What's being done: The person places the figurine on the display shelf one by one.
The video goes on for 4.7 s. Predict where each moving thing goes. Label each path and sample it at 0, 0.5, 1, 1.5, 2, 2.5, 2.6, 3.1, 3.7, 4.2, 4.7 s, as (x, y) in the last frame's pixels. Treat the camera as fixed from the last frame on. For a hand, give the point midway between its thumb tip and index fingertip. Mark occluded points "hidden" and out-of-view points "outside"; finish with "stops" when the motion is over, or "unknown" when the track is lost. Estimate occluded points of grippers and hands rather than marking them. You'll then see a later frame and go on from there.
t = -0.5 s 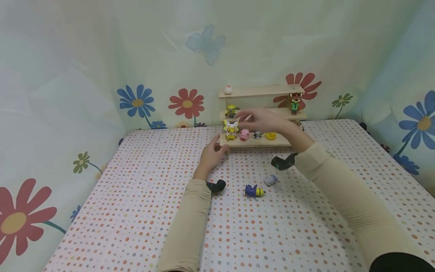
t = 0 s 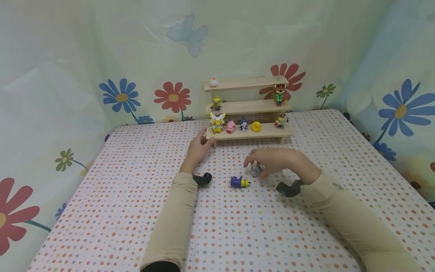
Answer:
pale blue figurine: (256, 170) (255, 168) (255, 147) (262, 134) (270, 123) (268, 125) stops
right hand: (261, 175) (260, 171) (257, 153) (261, 142) (277, 125) (275, 125) (275, 125) (275, 126) (250, 153) (249, 184) (244, 170)

